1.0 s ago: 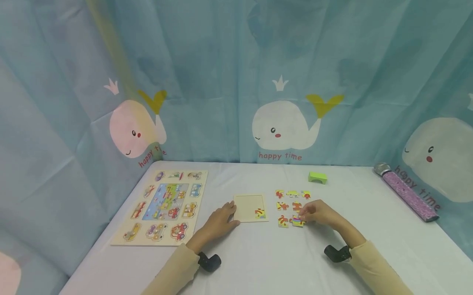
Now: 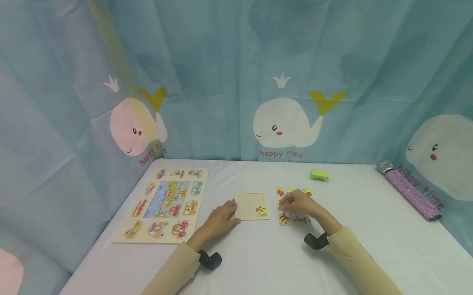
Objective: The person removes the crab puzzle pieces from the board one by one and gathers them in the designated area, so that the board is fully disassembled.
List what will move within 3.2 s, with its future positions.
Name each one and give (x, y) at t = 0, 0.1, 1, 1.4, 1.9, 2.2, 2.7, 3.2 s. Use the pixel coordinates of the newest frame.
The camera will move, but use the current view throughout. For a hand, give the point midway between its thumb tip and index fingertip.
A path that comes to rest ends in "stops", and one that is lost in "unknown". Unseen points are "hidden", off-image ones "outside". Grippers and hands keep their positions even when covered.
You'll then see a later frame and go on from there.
red and yellow striped jigsaw piece: (261, 211) (261, 211) (261, 211) (261, 211) (261, 210) (261, 211) (272, 206) (311, 209)
right hand: (277, 210) (269, 209) (254, 214) (255, 214) (257, 212) (258, 210) (271, 206) (310, 209)

